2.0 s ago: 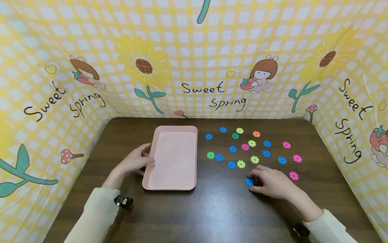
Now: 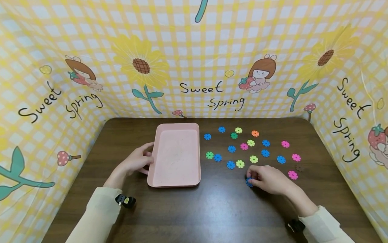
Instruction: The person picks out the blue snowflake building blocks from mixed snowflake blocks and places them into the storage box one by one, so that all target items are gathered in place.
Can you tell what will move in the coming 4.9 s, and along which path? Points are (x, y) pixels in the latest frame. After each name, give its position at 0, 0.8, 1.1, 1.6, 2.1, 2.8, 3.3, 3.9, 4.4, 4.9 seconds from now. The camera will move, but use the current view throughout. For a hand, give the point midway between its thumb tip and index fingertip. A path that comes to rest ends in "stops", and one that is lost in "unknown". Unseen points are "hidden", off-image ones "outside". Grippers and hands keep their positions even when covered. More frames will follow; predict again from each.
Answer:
blue snowflake block: (249, 182) (212, 167) (196, 164) (174, 164) (170, 168) stops
right hand: (241, 179) (205, 164) (188, 162) (168, 162) (164, 167) (173, 161) (192, 153) (209, 155) stops

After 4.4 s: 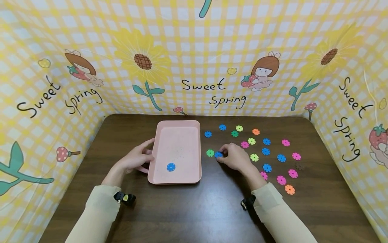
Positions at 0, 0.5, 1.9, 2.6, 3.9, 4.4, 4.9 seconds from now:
blue snowflake block: (219, 155) (218, 155) (192, 156) (172, 157) stops
right hand: (212, 155) (211, 155) (187, 154) (168, 155) (192, 149) (217, 156) (224, 162)

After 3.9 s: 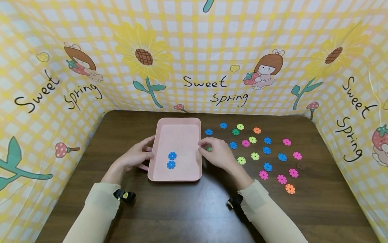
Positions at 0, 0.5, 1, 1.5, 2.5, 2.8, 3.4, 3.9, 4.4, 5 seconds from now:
blue snowflake block: hidden hidden (232, 161) (232, 162) (220, 156) (208, 150) (180, 144) (173, 147) stops
right hand: (193, 147) (218, 154) (225, 160) (225, 161) (214, 154) (202, 148) (176, 143) (168, 144) (170, 145) (191, 135)

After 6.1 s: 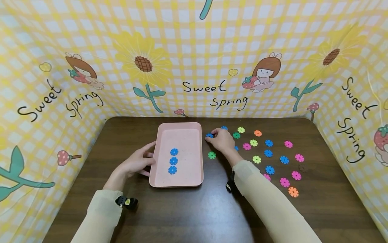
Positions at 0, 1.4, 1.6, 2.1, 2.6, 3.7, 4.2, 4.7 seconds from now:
blue snowflake block: (210, 136) (202, 132) (194, 135) (179, 142) (175, 145) stops
right hand: (202, 136) (196, 131) (188, 133) (174, 140) (170, 142) (184, 137) (206, 137) (221, 143)

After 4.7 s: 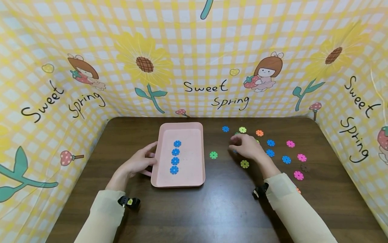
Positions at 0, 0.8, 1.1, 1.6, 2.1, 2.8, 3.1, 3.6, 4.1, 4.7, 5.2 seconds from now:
blue snowflake block: hidden (236, 149) (235, 149) (235, 149) (232, 149) (206, 139) (193, 138) (180, 135) stops
right hand: (223, 143) (229, 149) (228, 149) (228, 149) (225, 148) (201, 138) (188, 136) (176, 134) (174, 134) (175, 136) (188, 127)

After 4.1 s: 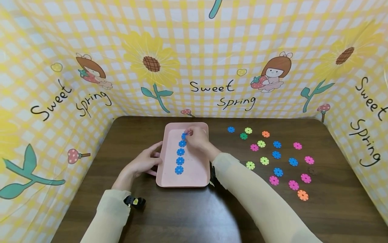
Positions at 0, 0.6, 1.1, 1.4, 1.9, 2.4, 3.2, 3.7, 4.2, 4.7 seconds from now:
blue snowflake block: (231, 130) (231, 130) (231, 130) (231, 129) (231, 128) (231, 129) (230, 131) (214, 144) stops
right hand: (180, 134) (180, 136) (193, 127) (205, 125) (222, 126) (224, 129) (221, 130) (216, 137) (208, 142) (207, 145)

